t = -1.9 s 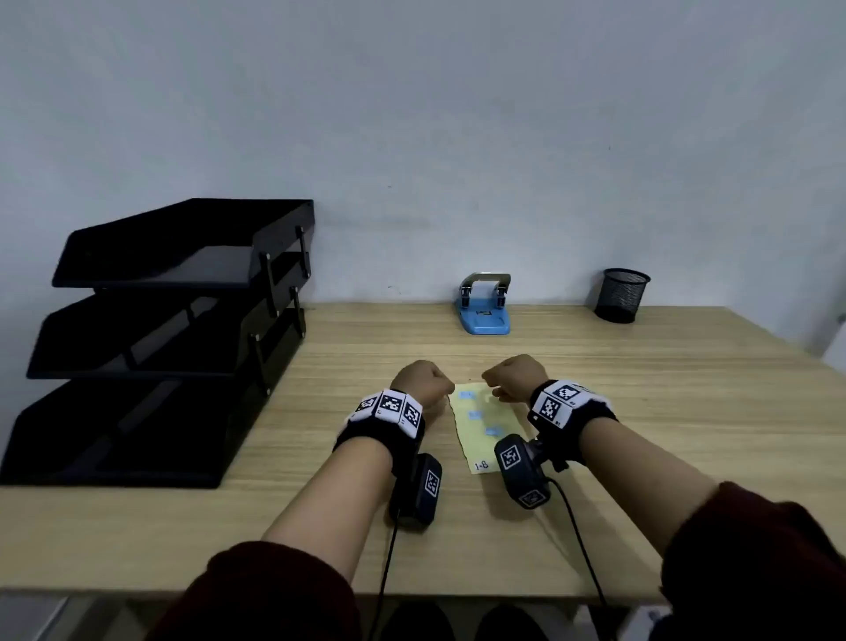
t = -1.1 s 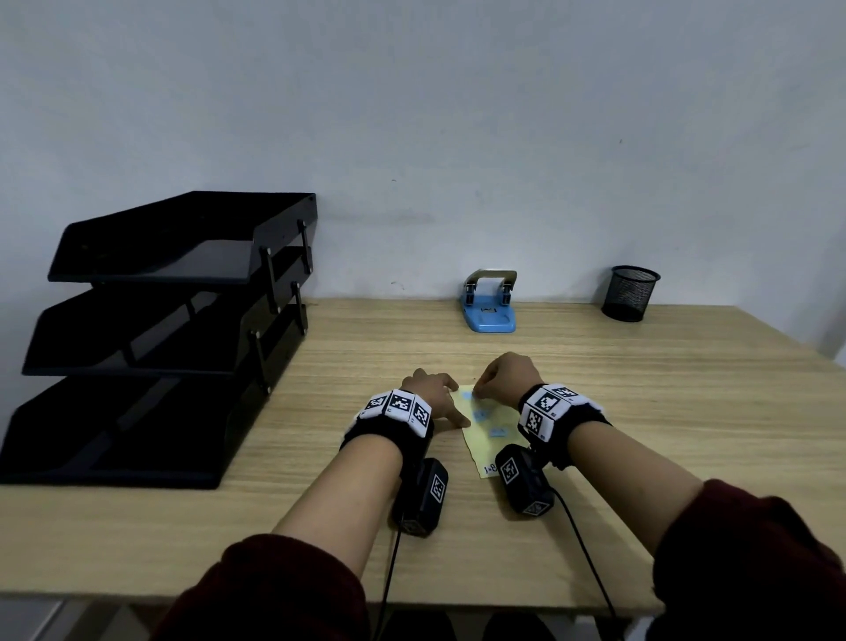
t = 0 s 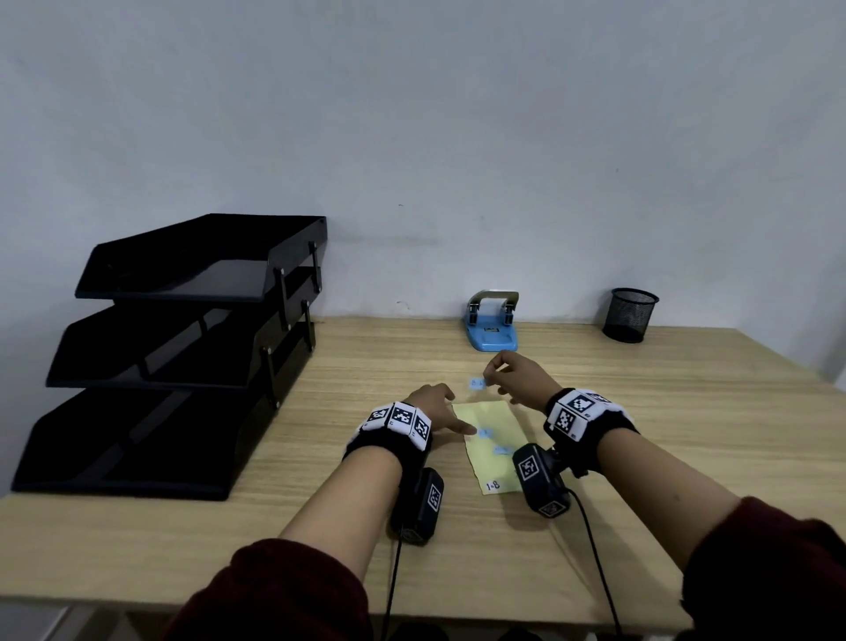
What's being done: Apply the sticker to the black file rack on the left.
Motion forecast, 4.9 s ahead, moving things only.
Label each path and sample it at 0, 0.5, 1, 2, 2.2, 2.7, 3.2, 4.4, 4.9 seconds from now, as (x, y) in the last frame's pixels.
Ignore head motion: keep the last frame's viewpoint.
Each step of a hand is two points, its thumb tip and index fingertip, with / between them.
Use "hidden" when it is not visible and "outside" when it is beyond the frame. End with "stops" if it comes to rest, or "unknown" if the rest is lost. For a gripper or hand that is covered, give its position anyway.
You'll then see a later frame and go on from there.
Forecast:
small light blue sticker: (477, 383) (440, 354) (378, 314) (314, 258) (303, 258) (293, 254) stops
left hand: (473, 432)/(449, 399) (441, 357)/(431, 357) (383, 309)/(376, 320) (308, 263)/(268, 240) (314, 270)/(272, 245) (300, 251)/(283, 255) (291, 247)/(291, 263) (297, 257)/(291, 268) (298, 252)/(293, 270)
right hand: (490, 374)/(490, 377) (449, 341)/(451, 344) (390, 316)/(391, 319) (318, 267)/(315, 269) (308, 267)/(308, 271) (301, 267)/(296, 268) (295, 263)/(296, 269) (303, 268)/(284, 237) (300, 259)/(289, 250)

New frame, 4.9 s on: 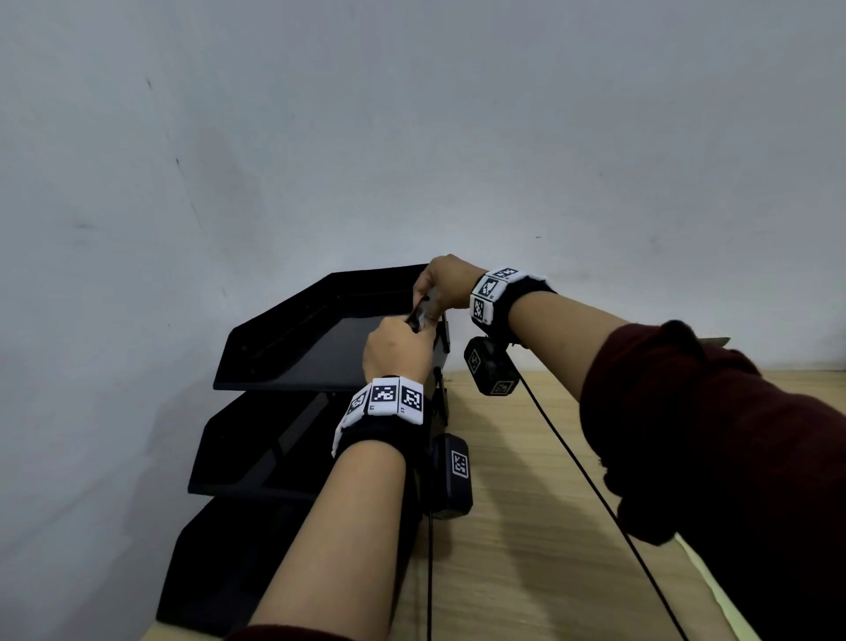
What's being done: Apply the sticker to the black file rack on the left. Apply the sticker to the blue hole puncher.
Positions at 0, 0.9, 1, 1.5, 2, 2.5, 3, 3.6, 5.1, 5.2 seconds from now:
left hand: (434, 316)/(427, 336) (425, 316)/(421, 332) (433, 311)/(419, 336) (420, 307)/(420, 335) (426, 313)/(422, 340) (429, 315)/(422, 333) (429, 312)/(420, 330) (432, 324)/(422, 330) (503, 355)/(496, 332) (564, 394)/(568, 384)
right hand: (433, 320)/(418, 310) (422, 318)/(404, 306) (426, 310)/(408, 301) (422, 313)/(406, 301) (435, 311)/(410, 299) (427, 321)/(411, 305) (432, 325)/(411, 306) (430, 328)/(410, 307) (673, 439)/(653, 440) (706, 467)/(687, 467)

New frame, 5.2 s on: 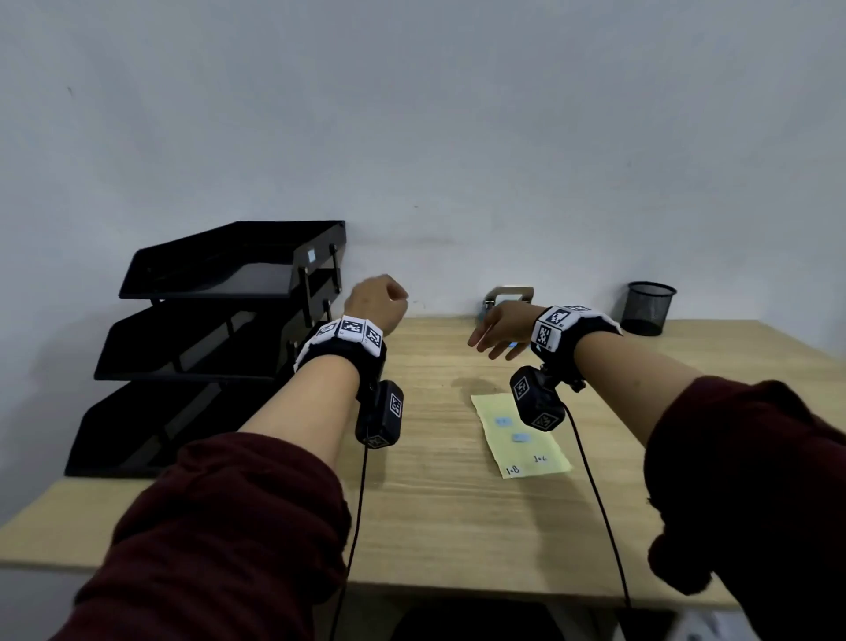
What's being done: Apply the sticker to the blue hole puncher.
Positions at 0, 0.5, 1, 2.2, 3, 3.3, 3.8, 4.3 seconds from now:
small light blue sticker: (504, 422) (504, 422) (504, 422) (513, 346) (513, 314) (515, 326) stops
left hand: (400, 300)/(406, 297) (485, 424)/(481, 403) (489, 439)/(481, 410) (507, 346)/(499, 355) (507, 316)/(503, 323) (494, 331)/(496, 330) (496, 344)/(496, 328) (493, 351)/(506, 334)
right hand: (482, 347)/(473, 349) (518, 419)/(511, 406) (517, 413)/(517, 410) (523, 332)/(526, 336) (518, 313)/(517, 320) (521, 324)/(528, 333) (517, 329)/(524, 335) (513, 331)/(525, 336)

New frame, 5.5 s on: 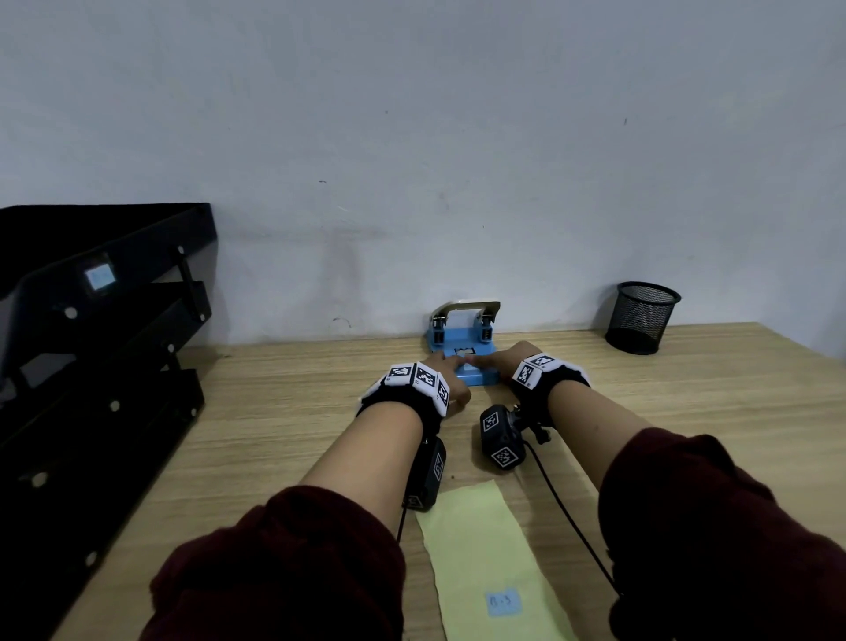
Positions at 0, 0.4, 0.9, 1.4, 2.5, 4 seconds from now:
left hand: (461, 401)/(464, 358) (461, 393)/(458, 363) (463, 405)/(465, 364) (462, 407)/(461, 354) (464, 405)/(460, 372) (455, 517)/(455, 491)
right hand: (466, 357)/(499, 370) (479, 357)/(494, 367) (470, 364)/(503, 369) (466, 356)/(499, 365) (469, 367)/(500, 370) (511, 481)/(490, 475)

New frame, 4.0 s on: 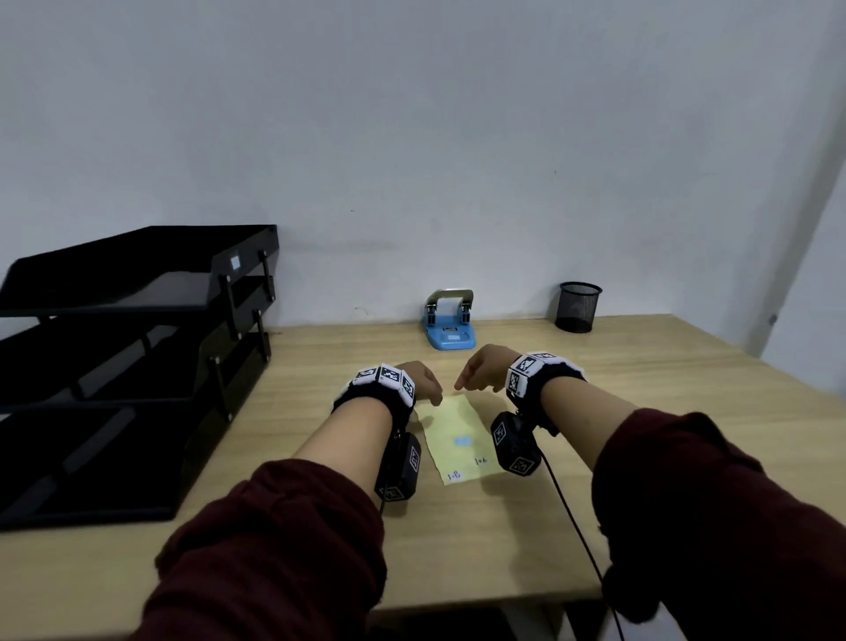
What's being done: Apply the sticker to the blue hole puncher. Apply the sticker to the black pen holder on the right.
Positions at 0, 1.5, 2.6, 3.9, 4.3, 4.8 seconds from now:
small light blue sticker: (463, 441) (482, 391) (574, 288) (585, 310) stops
left hand: (436, 399)/(437, 394) (451, 419)/(447, 410) (570, 291)/(564, 295) (580, 308)/(581, 294) stops
right hand: (469, 383)/(458, 384) (490, 389)/(498, 388) (574, 293)/(571, 300) (588, 312)/(586, 318) stops

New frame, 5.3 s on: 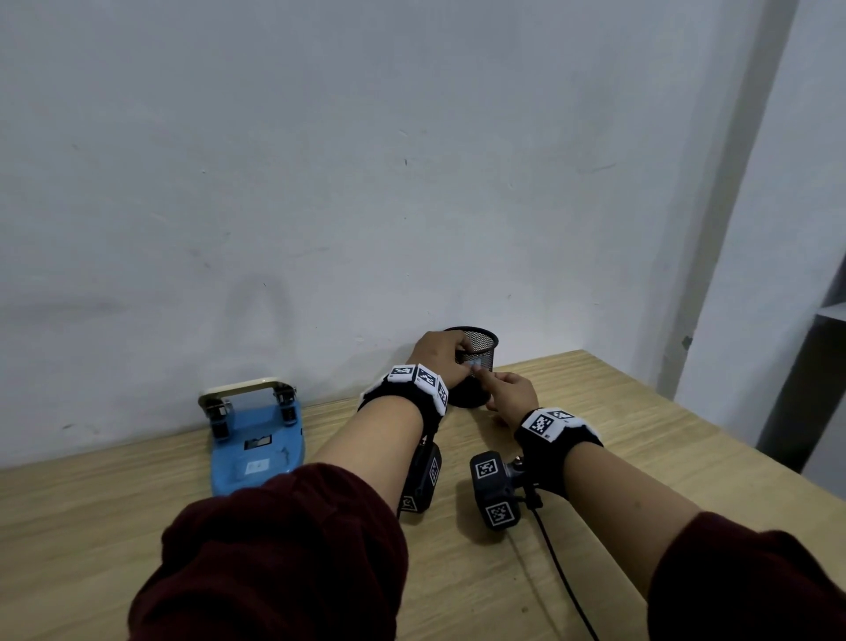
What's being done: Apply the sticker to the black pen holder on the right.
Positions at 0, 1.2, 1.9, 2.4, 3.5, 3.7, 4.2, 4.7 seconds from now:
left hand: (472, 363)/(470, 349) (463, 363)/(468, 349) (460, 380)/(466, 349) (465, 370)/(465, 346) (455, 366)/(466, 346) (454, 370)/(465, 346) (462, 358)/(464, 347) (442, 355)/(464, 348)
right hand: (476, 366)/(483, 383) (491, 358)/(482, 355) (493, 359)/(482, 358) (496, 354)/(481, 350) (491, 357)/(477, 350) (490, 360)/(478, 348) (488, 354)/(477, 347) (495, 351)/(477, 345)

